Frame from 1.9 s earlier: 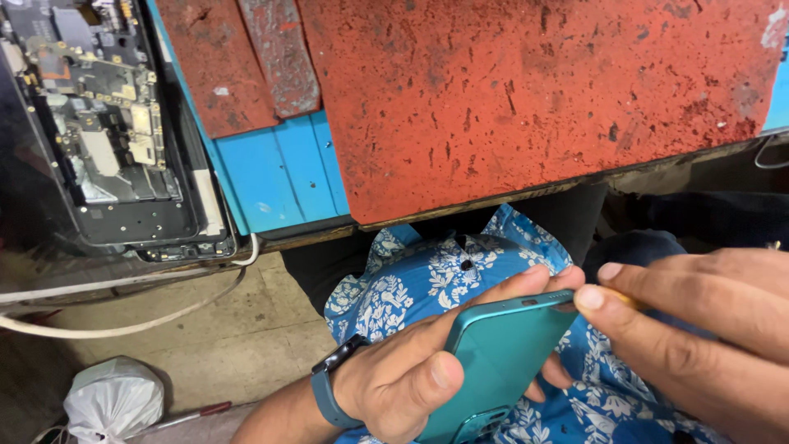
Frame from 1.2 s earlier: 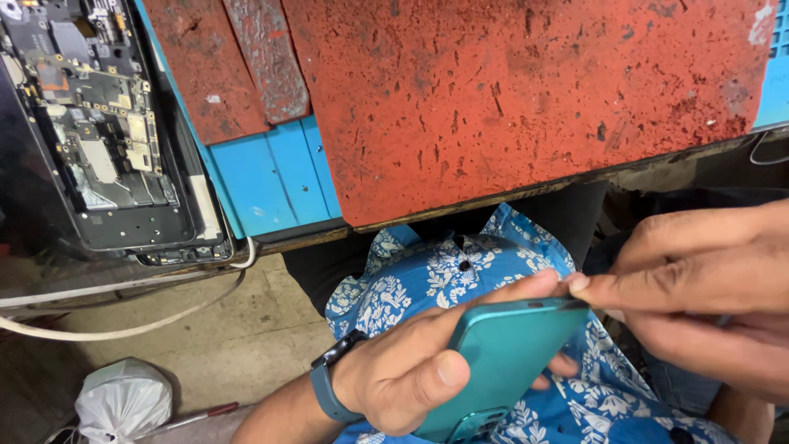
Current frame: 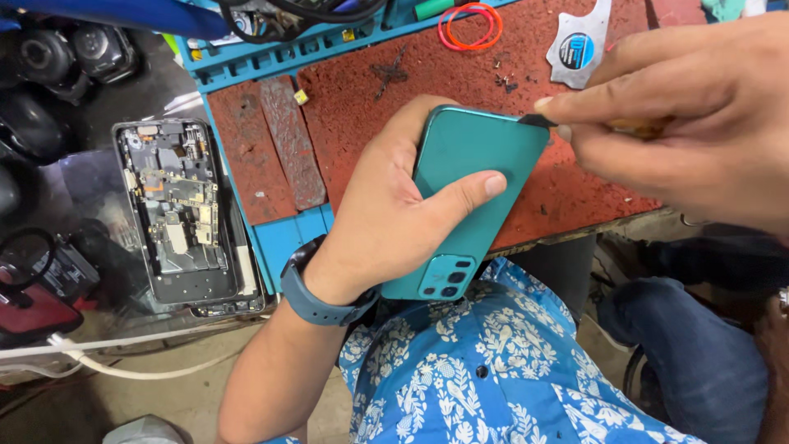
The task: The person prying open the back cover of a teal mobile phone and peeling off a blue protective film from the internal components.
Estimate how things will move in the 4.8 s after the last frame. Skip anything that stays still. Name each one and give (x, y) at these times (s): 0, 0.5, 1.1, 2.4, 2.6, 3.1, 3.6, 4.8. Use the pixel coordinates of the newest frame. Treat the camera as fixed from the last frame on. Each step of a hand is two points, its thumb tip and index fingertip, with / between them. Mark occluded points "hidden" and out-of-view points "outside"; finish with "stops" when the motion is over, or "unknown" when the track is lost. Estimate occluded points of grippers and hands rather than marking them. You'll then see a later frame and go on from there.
teal mobile phone: (469, 197) (469, 203) (470, 198) (476, 204) (474, 205) (471, 205) (475, 198) (514, 180)
orange utility knife: (629, 126) (627, 128) (548, 126) (637, 161) (633, 161) (562, 137) (655, 137) (761, 169)
left hand: (499, 183)/(478, 129) (498, 188)/(478, 135) (501, 182)/(480, 138) (504, 191)/(489, 137) (503, 190)/(487, 136) (501, 190)/(486, 133) (507, 186)/(489, 126) (566, 186)/(478, 150)
right hand: (579, 134)/(551, 112) (583, 131)/(557, 112) (576, 149)/(559, 114) (591, 151)/(571, 123) (595, 156)/(577, 127) (588, 158)/(571, 126) (611, 140)/(588, 122) (624, 145)/(628, 173)

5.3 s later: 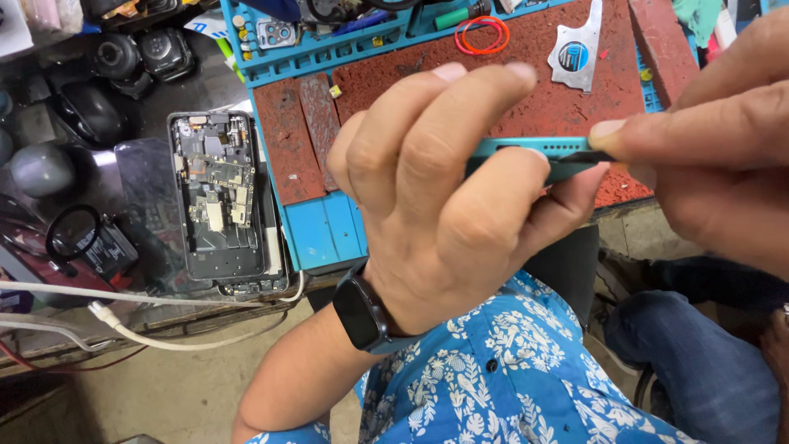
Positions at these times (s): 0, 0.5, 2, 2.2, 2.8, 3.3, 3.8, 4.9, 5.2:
teal mobile phone: (542, 158) (519, 168) (519, 165) (519, 166) (512, 182) (500, 180) (513, 184) (589, 144) (571, 146)
orange utility knife: (604, 157) (611, 166) (610, 76) stops
left hand: (583, 162)/(526, 154) (584, 172)/(545, 175) (554, 128)/(522, 141) (552, 128)/(526, 146) (543, 148)/(514, 172) (535, 145)/(502, 163) (552, 147)/(513, 167) (587, 130)/(590, 110) (601, 146)/(593, 131)
right hand: (655, 154)/(620, 130) (666, 172)/(611, 148) (641, 89)/(654, 51) (769, 55)/(788, 19) (743, 10)/outside (703, 17)/outside outside outside/(785, 102) (738, 174)/(779, 114)

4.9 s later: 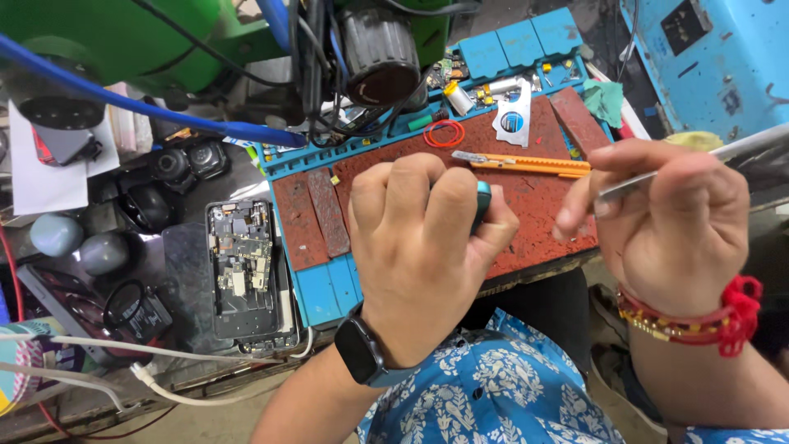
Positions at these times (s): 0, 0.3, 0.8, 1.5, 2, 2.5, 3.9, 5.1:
teal mobile phone: (481, 201) (468, 203) (454, 207) (455, 215) (455, 225) (464, 241) (439, 232) (429, 219)
thin flat metal pry tool: (697, 163) (647, 212) (626, 234) (612, 294) (626, 248) (620, 157) (606, 272) (527, 112)
left hand: (486, 192)/(467, 181) (494, 202)/(471, 193) (508, 215)/(476, 200) (503, 210)/(479, 201) (502, 216)/(478, 213) (507, 232)/(483, 233) (478, 264)/(449, 236) (367, 220)/(346, 225)
right hand: (632, 200)/(607, 168) (580, 215)/(593, 176) (540, 212)/(565, 201) (528, 249)/(555, 232) (529, 234)/(550, 213) (534, 234)/(538, 209) (507, 260)/(529, 241) (480, 193)/(485, 148)

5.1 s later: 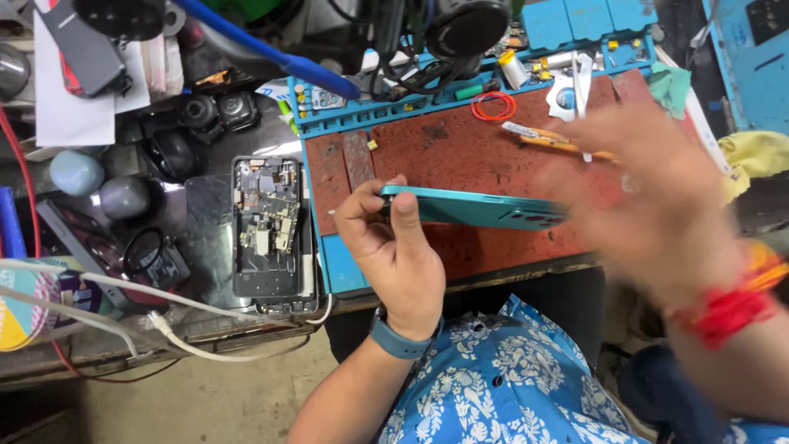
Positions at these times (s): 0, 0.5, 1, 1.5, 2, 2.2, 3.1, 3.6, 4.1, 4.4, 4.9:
teal mobile phone: (475, 208) (432, 215) (435, 213) (441, 209) (460, 187) (463, 177) (449, 187) (438, 196) (441, 182) (455, 172) (448, 179)
left hand: (410, 202)/(386, 204) (426, 222)/(374, 209) (428, 222)/(384, 205) (427, 220)/(393, 223) (422, 224)/(398, 235) (423, 218)/(397, 225) (420, 226)/(398, 232) (419, 225)/(384, 238) (410, 220)/(395, 211) (410, 230)/(402, 218) (407, 217)/(399, 198)
right hand: (536, 186)/(551, 138) (460, 228)/(441, 199) (461, 226)/(439, 201) (477, 227)/(445, 194) (461, 227)/(416, 197) (456, 220)/(423, 197) (448, 225)/(432, 207) (445, 218)/(442, 210) (437, 220)/(398, 187) (439, 237)/(409, 204) (449, 220)/(398, 187)

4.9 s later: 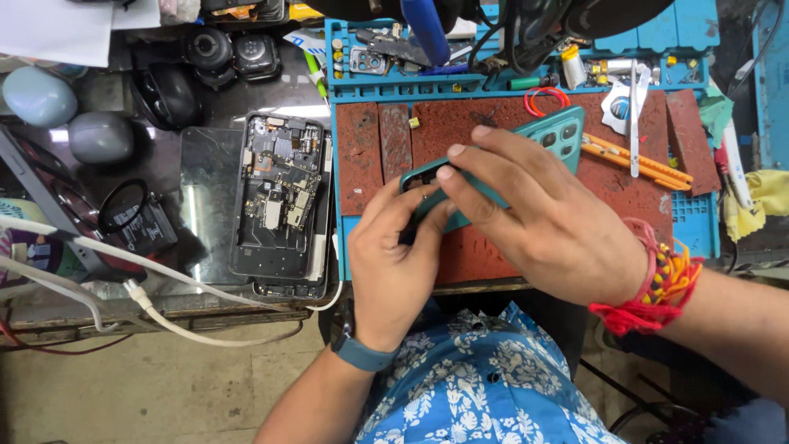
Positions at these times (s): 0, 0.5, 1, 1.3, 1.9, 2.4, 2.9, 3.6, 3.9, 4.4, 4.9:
teal mobile phone: (499, 173) (508, 211) (557, 227) (567, 219) (590, 218) (589, 211) (589, 218) (566, 242) (553, 245) (515, 229) (510, 225)
left hand: (441, 207)/(437, 185) (457, 291)/(476, 196) (568, 283)/(560, 168) (591, 264)/(588, 176) (627, 290)/(644, 184) (609, 279)/(632, 178) (617, 301)/(657, 163) (588, 304)/(563, 207) (575, 297)/(551, 212) (527, 284)/(500, 185) (517, 284)/(499, 189)
right hand: (492, 218)/(447, 173) (505, 269)/(473, 182) (573, 280)/(533, 234) (624, 262)/(575, 229) (646, 267)/(615, 220) (652, 281)/(604, 246) (657, 288)/(637, 252) (570, 317)/(583, 211) (593, 261)/(577, 216) (526, 286)/(536, 205) (524, 268)/(534, 208)

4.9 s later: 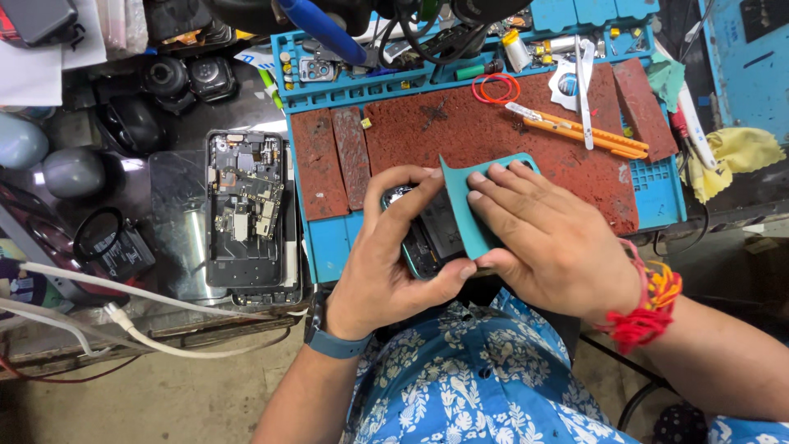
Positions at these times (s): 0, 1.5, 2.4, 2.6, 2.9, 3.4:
left hand: (470, 273)/(438, 182) (457, 265)/(428, 162) (456, 267)/(424, 160) (456, 267)/(420, 156) stops
right hand: (476, 257)/(479, 197) (506, 256)/(505, 197) (510, 237)/(508, 189) (513, 228)/(509, 190) (515, 223)/(510, 190) (519, 221)/(514, 190)

